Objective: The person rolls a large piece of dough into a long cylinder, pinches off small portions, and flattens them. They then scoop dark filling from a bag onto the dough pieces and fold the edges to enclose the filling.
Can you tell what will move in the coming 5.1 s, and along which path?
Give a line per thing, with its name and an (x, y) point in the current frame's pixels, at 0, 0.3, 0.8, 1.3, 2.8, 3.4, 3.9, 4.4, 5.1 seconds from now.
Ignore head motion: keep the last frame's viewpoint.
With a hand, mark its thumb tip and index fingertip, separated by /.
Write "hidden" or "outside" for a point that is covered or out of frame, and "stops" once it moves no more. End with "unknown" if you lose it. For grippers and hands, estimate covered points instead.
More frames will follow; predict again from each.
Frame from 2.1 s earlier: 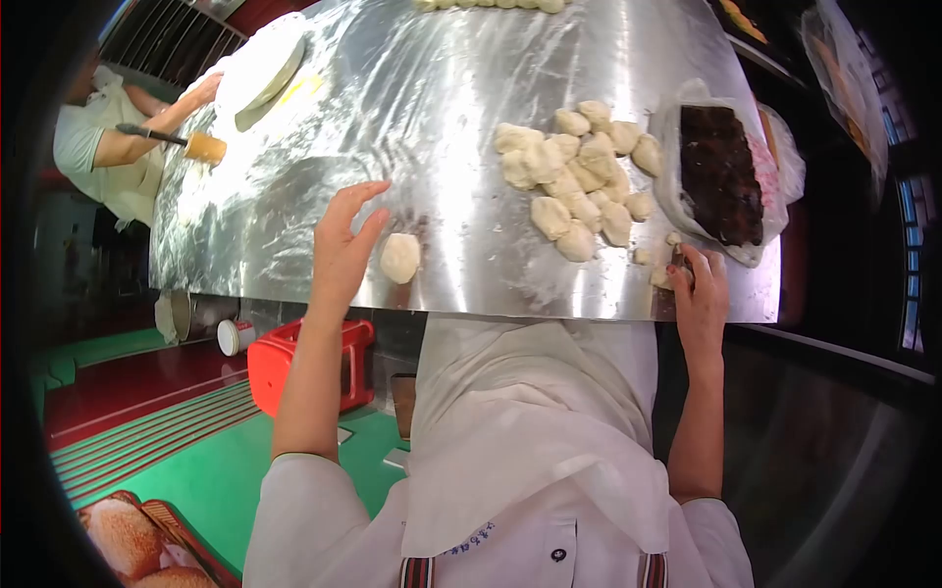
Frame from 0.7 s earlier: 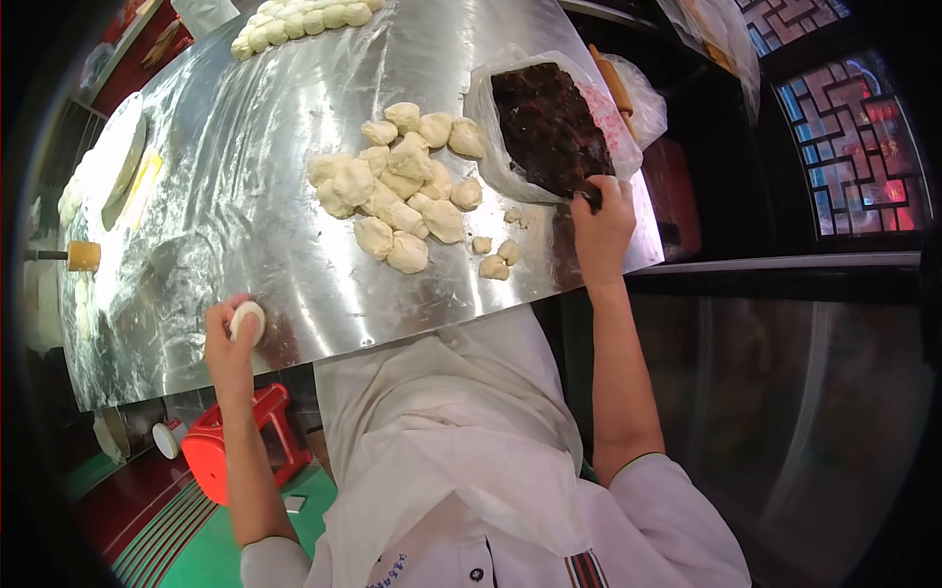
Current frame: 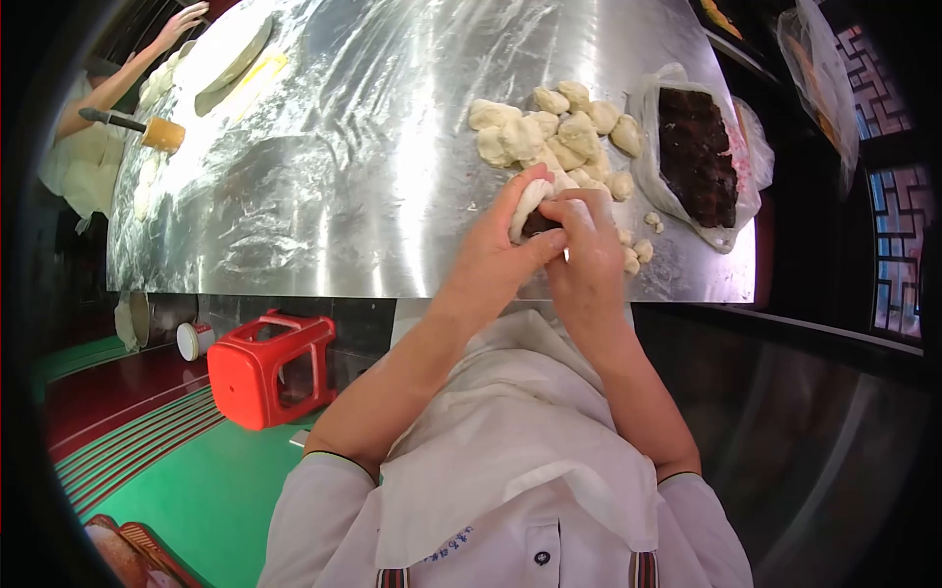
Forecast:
white dough piece: (531, 210) (425, 210) (456, 238) hidden (449, 256) (278, 218) (301, 194) (298, 192) (307, 185)
lump of dark filling: (539, 225) (419, 207) (458, 236) hidden hidden hidden hidden hidden hidden
left hand: (562, 232)/(546, 175) (441, 202)/(440, 173) (456, 230)/(485, 219) (435, 210)/(487, 215) (425, 178)/(480, 194) (270, 205)/(284, 181) (317, 195)/(296, 172) (308, 246)/(262, 220) (312, 204)/(310, 161)
right hand: (553, 238)/(551, 199) (523, 225)/(505, 183) (441, 272)/(436, 198) (453, 242)/(445, 205) (482, 201)/(465, 198) (632, 207)/(633, 175) (638, 214)/(639, 190) stops

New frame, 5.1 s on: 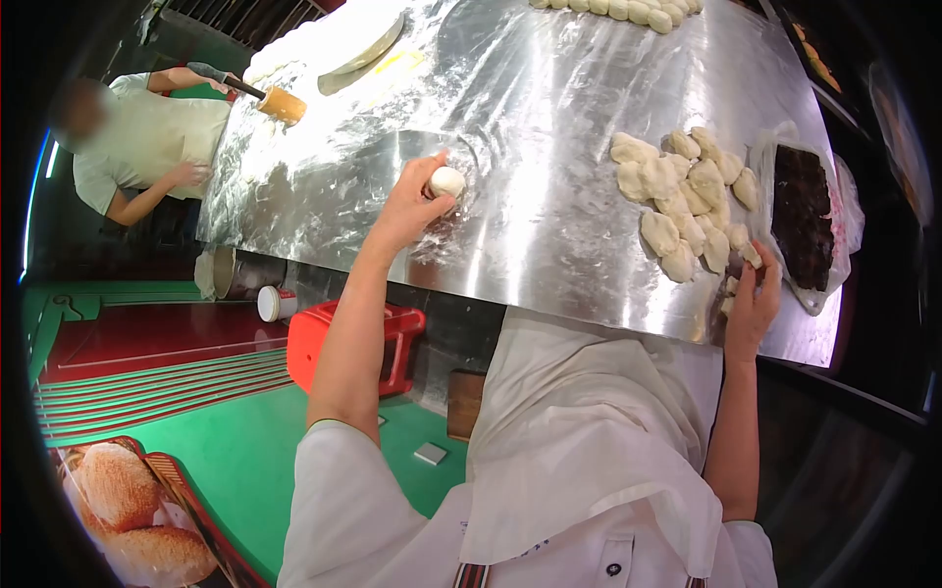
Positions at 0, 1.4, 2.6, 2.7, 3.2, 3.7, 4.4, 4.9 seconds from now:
white dough piece: (631, 148) (631, 148) (612, 265) (619, 260) (596, 273) (638, 263) (634, 232) (653, 249)
lump of dark filling: hidden hidden hidden hidden hidden (818, 275) (636, 233) (658, 248)
left hand: (452, 203)/(453, 161) (613, 157)/(645, 134) (635, 283)/(638, 223) (645, 272)/(641, 214) (593, 284)/(597, 251) (660, 261)/(666, 251) (658, 242)/(656, 213) (663, 239)/(674, 228)
right hand: (750, 268)/(755, 245) (750, 270)/(759, 247) (733, 267)/(739, 261) (732, 269)/(741, 264) (803, 279)/(802, 252) (801, 270)/(813, 253) (685, 278)/(690, 243) (800, 272)/(796, 248)

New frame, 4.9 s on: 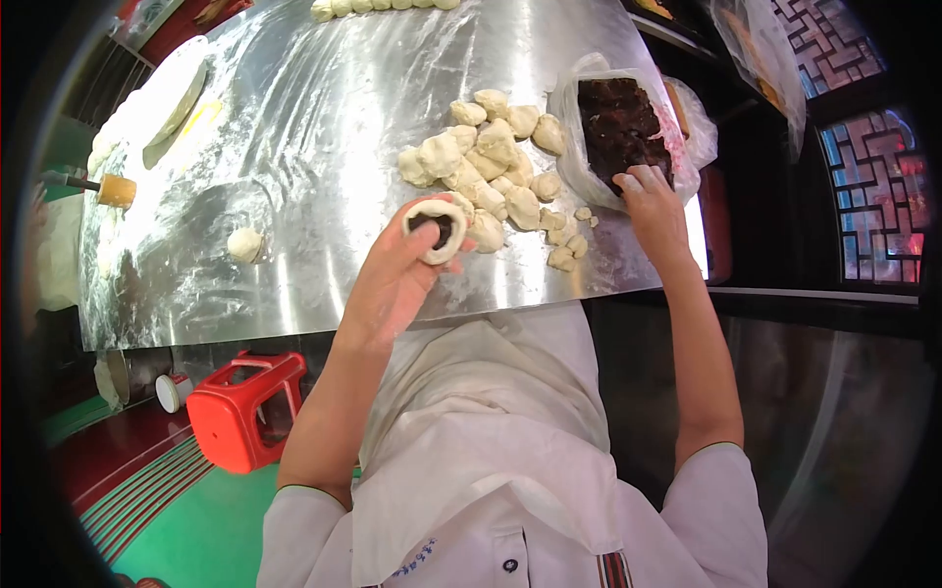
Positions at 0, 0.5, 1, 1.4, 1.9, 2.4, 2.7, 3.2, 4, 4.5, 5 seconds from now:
white dough piece: (434, 231) (436, 236) (414, 256) (430, 257) (445, 245) (377, 272) (380, 293) (185, 267) (221, 246) stops
white dough piece: (414, 165) (414, 165) (414, 165) (414, 165) (414, 165) (414, 165) (414, 165) (414, 165) (418, 164) (340, 248) (376, 245)
left hand: (431, 219)/(450, 202) (424, 218)/(447, 197) (410, 244)/(436, 228) (402, 241)/(465, 254) (321, 213)/(393, 204) (365, 224)/(422, 227) (360, 225)/(415, 254) (183, 254)/(188, 241) (430, 178)/(421, 146) (336, 248)/(326, 216) (379, 217)/(374, 174)
right hand: (633, 198)/(621, 176) (460, 237)/(448, 221) (404, 284)/(396, 229) (416, 272)/(410, 233) (403, 273)/(419, 243) (406, 218)/(418, 168) (382, 270)/(379, 261) (575, 214)/(576, 193) (579, 224)/(578, 206) stops

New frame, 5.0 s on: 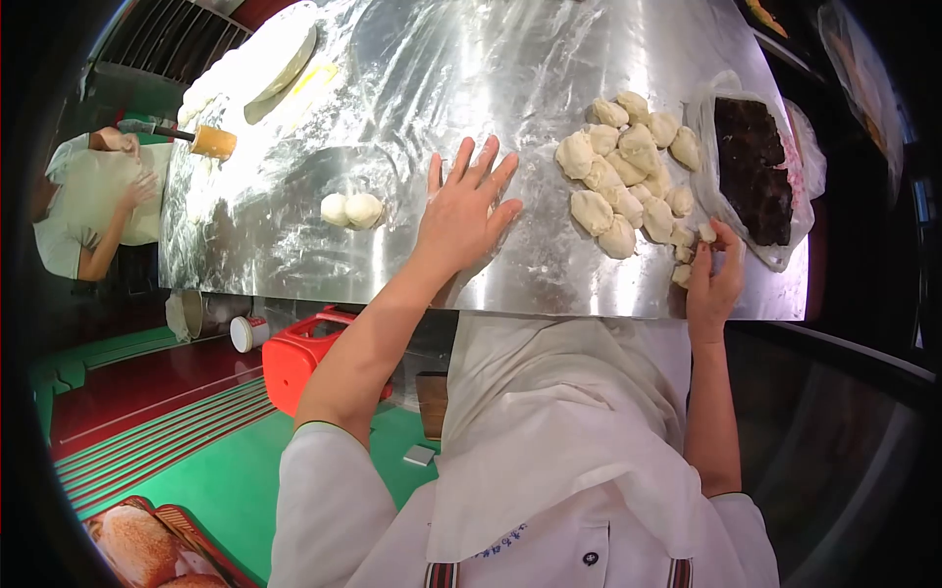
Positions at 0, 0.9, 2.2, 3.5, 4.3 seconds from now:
white dough piece: (513, 234) (615, 251) (634, 270) (561, 233) (586, 266)
lump of dark filling: hidden hidden hidden (557, 235) (577, 267)
left hand: (515, 205)/(513, 160) (624, 265)/(613, 242) (651, 277)/(653, 258) (587, 235)/(583, 212) (577, 277)/(598, 252)
right hand: (705, 246)/(713, 225) (629, 281)/(642, 264) (765, 231)/(793, 199) (607, 263)/(610, 219) (577, 275)/(571, 237)

